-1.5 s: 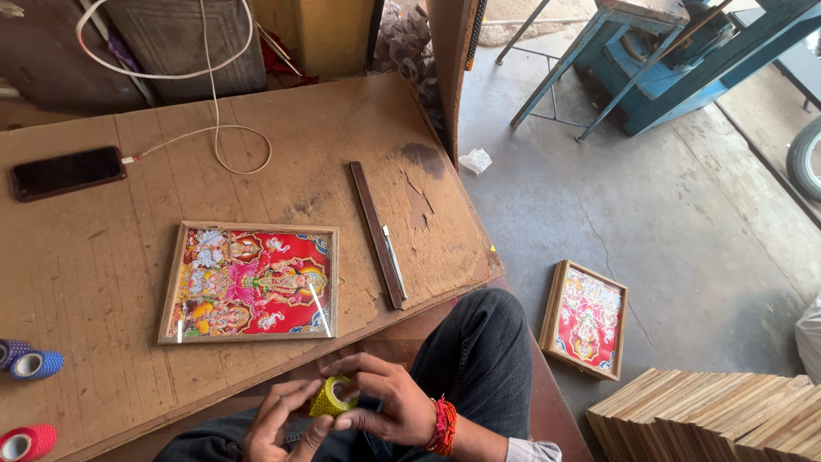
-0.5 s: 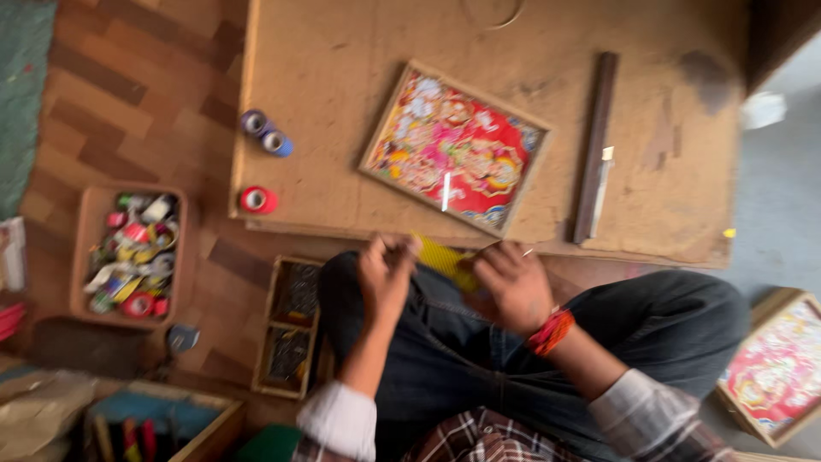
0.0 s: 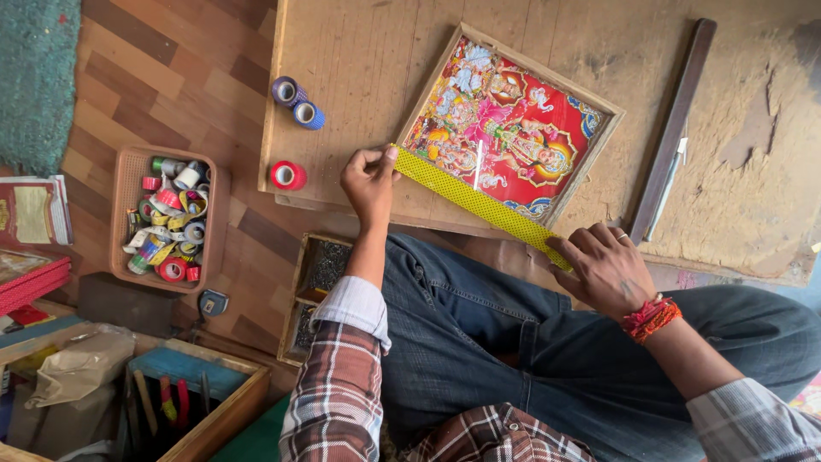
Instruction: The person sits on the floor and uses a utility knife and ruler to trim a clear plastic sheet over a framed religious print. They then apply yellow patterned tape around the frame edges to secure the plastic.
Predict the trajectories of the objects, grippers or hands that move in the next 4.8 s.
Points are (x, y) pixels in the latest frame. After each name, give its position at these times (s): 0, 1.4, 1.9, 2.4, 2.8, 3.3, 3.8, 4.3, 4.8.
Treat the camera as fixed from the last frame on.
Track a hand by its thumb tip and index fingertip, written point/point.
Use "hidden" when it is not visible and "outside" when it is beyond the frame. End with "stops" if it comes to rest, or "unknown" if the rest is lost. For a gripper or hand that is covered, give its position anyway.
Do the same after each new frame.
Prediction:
wood-framed red religious print: (504, 132) (504, 132) (504, 132) (513, 144) (515, 176) (502, 201) (475, 205) (474, 198) (474, 197)
yellow dotted tape roll: (562, 258) (562, 259) (577, 269) (581, 276) (594, 297) (579, 289) (543, 293) (535, 288) (532, 286)
left hand: (396, 130)/(392, 142) (406, 125)/(397, 145) (472, 172)/(397, 123) (457, 166)/(437, 130) (460, 205)/(443, 173) (456, 239)/(434, 203) (425, 250)/(412, 218) (409, 246)/(407, 217) (404, 248)/(407, 218)
right hand: (549, 266)/(552, 241) (555, 268)/(545, 229) (573, 277)/(542, 232) (577, 282)/(546, 237) (587, 308)/(555, 257) (594, 300)/(553, 270) (568, 312)/(537, 276) (524, 276)/(528, 248) (530, 279)/(517, 244)

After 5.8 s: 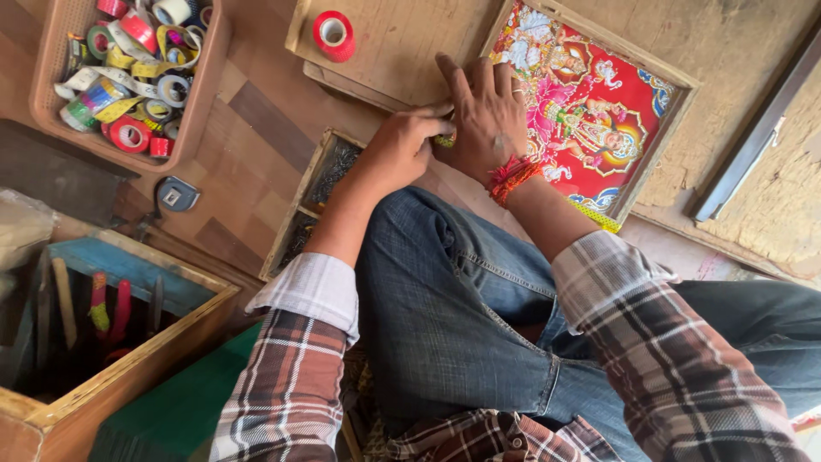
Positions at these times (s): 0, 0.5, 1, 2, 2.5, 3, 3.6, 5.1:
wood-framed red religious print: (577, 113) (564, 117) (598, 145) (616, 373) (606, 369) (660, 370) (631, 363) (632, 333)
yellow dotted tape roll: hidden hidden (655, 261) (511, 235) (454, 271) (448, 249) (450, 262) (509, 262)
left hand: (433, 139)/(464, 120) (435, 139)/(462, 122) (484, 166)/(489, 140) (516, 252)/(506, 215) (491, 316)/(470, 226) (524, 319)/(453, 204) (529, 319)/(443, 208) (546, 296)/(460, 192)
right hand: (431, 136)/(435, 39) (565, 214)/(575, 144) (624, 189)/(603, 172) (613, 380)/(596, 319) (604, 358)/(605, 297) (537, 337)/(546, 288) (640, 366)/(639, 314) (769, 351)/(762, 339)

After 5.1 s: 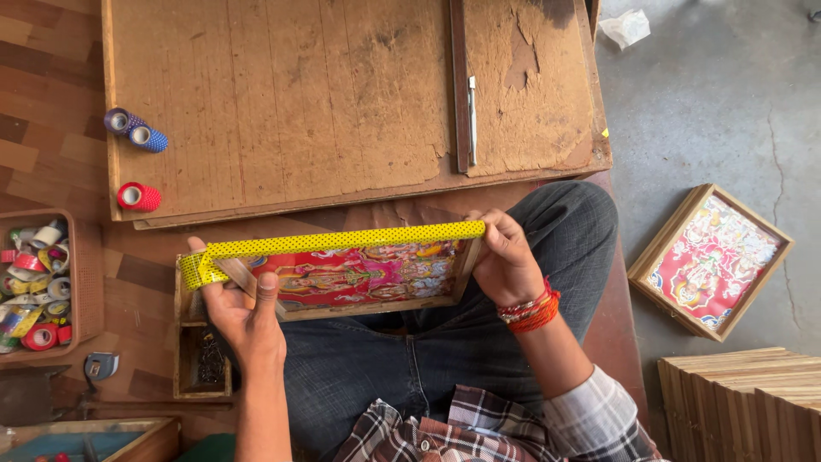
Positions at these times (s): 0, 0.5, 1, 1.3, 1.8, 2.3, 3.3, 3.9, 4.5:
wood-framed red religious print: (357, 272) (325, 276) (384, 247) (380, 226) (370, 231) (373, 238) (359, 274) (368, 271) (358, 270)
yellow dotted tape roll: (198, 268) (115, 259) (317, 148) (159, 121) (196, 137) (226, 154) (205, 190) (190, 203) (171, 237)
left hand: (273, 279)/(195, 243) (238, 271)/(127, 197) (350, 214)/(302, 197) (179, 149)/(159, 86) (274, 153)/(193, 98) (286, 166)/(225, 118) (248, 209)/(207, 149) (278, 211)/(184, 160) (252, 228)/(166, 187)
right hand: (493, 230)/(485, 224) (446, 302)/(435, 239) (401, 252)/(402, 233) (421, 230)/(424, 215) (432, 233)/(435, 211) (495, 221)/(482, 191) (264, 219)/(262, 164) (401, 227)/(406, 225) (337, 285)/(293, 232)

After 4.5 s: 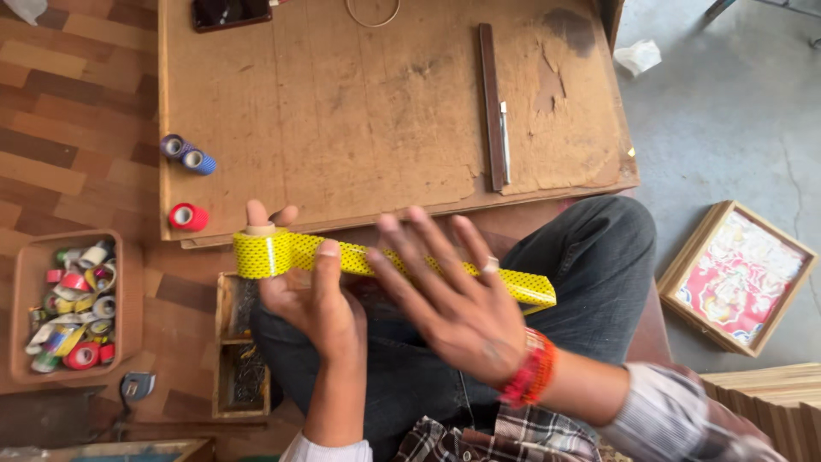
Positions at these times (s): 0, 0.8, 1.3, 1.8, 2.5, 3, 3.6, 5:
wood-framed red religious print: (430, 282) (438, 292) (437, 287) (433, 288) (427, 305) (413, 338) (419, 330) (424, 315)
yellow dotted tape roll: (262, 253) (264, 252) (267, 251) (268, 253) (261, 275) (240, 343) (254, 304) (261, 277)
silver utility knife: (504, 142) (506, 140) (474, 140) stops
thin clear plastic strip: hidden hidden hidden (509, 60) (361, 220) (361, 220) (366, 247) (394, 184)
left hand: (335, 244)/(256, 207) (336, 248)/(258, 209) (337, 247)/(265, 209) (338, 250)/(265, 211) (334, 268)/(260, 231) (318, 340)/(241, 300) (328, 301)/(256, 261) (335, 274)/(267, 233)
right hand: (416, 297)/(380, 245) (474, 148)/(497, 114) (489, 111)/(502, 84) (468, 122)/(465, 121) (461, 180)/(457, 158) (434, 261)/(415, 229) (419, 245)/(398, 242) (468, 259)/(472, 233)

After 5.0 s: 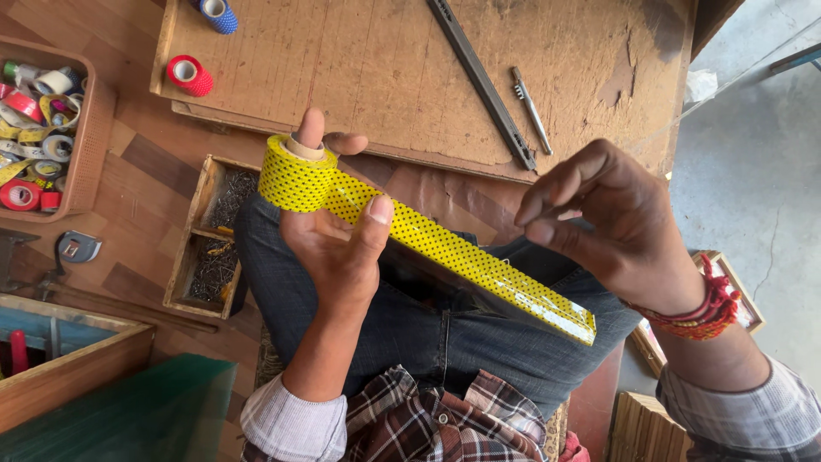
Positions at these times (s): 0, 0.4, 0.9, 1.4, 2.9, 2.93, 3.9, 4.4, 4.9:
wood-framed red religious print: (468, 276) (469, 274) (473, 279) (486, 244) (465, 245) (464, 241) (474, 250) (478, 256) (537, 302)
yellow dotted tape roll: (298, 173) (295, 175) (293, 175) (329, 126) (338, 110) (336, 112) (347, 137) (350, 159) (385, 232)
thin clear plastic strip: (712, 96) (731, 106) (633, 68) (610, 133) stops
left hand: (385, 199)/(315, 125) (380, 201)/(313, 128) (381, 203)/(311, 128) (413, 152)/(345, 82) (408, 136)/(350, 68) (406, 139)/(350, 75) (409, 175)/(350, 102) (438, 210)/(353, 115) (481, 284)/(388, 177)
right hand: (535, 232)/(555, 205) (531, 277)/(553, 249) (562, 180)/(565, 143) (557, 295)/(566, 262) (484, 229)/(498, 183) (484, 228)/(498, 185) (502, 239)/(498, 197) (518, 252)/(546, 227) (550, 328)/(587, 309)

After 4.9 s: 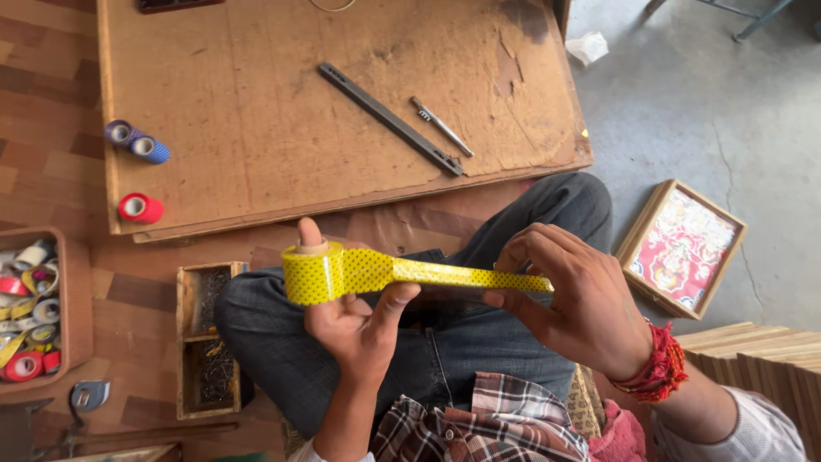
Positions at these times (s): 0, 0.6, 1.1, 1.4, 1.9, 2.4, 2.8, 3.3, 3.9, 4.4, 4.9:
wood-framed red religious print: (464, 282) (462, 283) (460, 281) (432, 255) (387, 236) (399, 224) (399, 223) (385, 228) (390, 229) (378, 232) (381, 247)
yellow dotted tape roll: (314, 272) (305, 272) (304, 268) (325, 241) (249, 157) (198, 193) (201, 193) (199, 199) (204, 200) (191, 202) (187, 217)
left hand: (410, 285)/(305, 226) (400, 288)/(298, 231) (401, 286)/(297, 225) (423, 266)/(364, 200) (292, 184)/(266, 165) (257, 185)/(186, 164) (261, 183)/(189, 163) (259, 182)/(183, 169) (257, 184)/(187, 174) (261, 188)/(176, 165) (265, 204)/(163, 182)
right hand: (487, 300)/(508, 272) (483, 295)/(505, 285) (491, 298)/(499, 272) (475, 275)/(468, 246) (452, 229)/(446, 209) (474, 212)/(470, 200) (476, 214)/(474, 204) (481, 158)/(477, 151) (379, 199)/(356, 159) (339, 187)/(357, 178) (356, 209)/(359, 207)

